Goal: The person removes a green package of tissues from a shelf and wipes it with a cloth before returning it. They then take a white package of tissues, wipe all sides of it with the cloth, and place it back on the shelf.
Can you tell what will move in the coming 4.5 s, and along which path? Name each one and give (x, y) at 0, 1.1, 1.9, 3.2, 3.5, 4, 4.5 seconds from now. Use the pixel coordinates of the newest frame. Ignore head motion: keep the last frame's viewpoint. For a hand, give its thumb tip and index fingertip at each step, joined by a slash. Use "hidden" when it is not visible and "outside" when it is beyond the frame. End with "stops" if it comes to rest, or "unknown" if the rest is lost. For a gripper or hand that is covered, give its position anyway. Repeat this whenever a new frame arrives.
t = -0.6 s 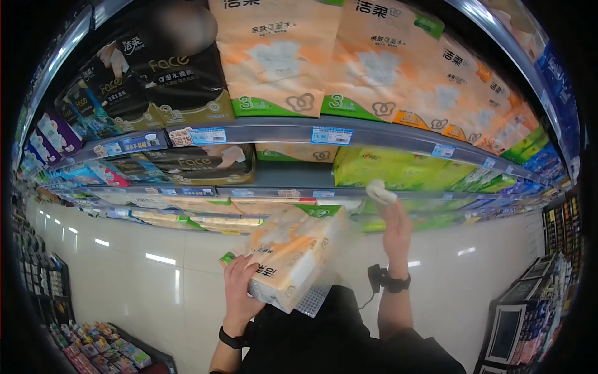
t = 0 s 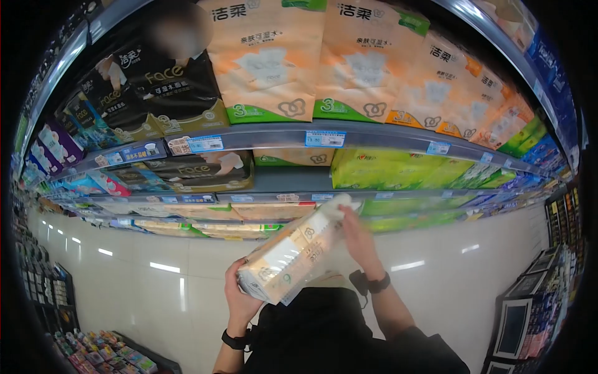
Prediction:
peach and white tissue pack: (292, 254) (258, 250) (301, 240) (297, 180) (295, 180) (295, 181) (293, 174)
small white cloth: (339, 204) (325, 210) hidden (327, 200) (325, 205) (308, 213) (312, 211)
left hand: (274, 284)/(245, 261) (241, 283)/(222, 255) (256, 247)/(250, 221) (263, 182)/(249, 177) (271, 193)/(260, 185) (269, 200)/(261, 186) (276, 218)/(268, 200)
right hand: (337, 230)/(328, 220) (327, 230)/(324, 220) (369, 240)/(365, 235) (349, 191)/(339, 184) (345, 194)/(334, 189) (325, 199)/(320, 192) (324, 200)/(322, 198)

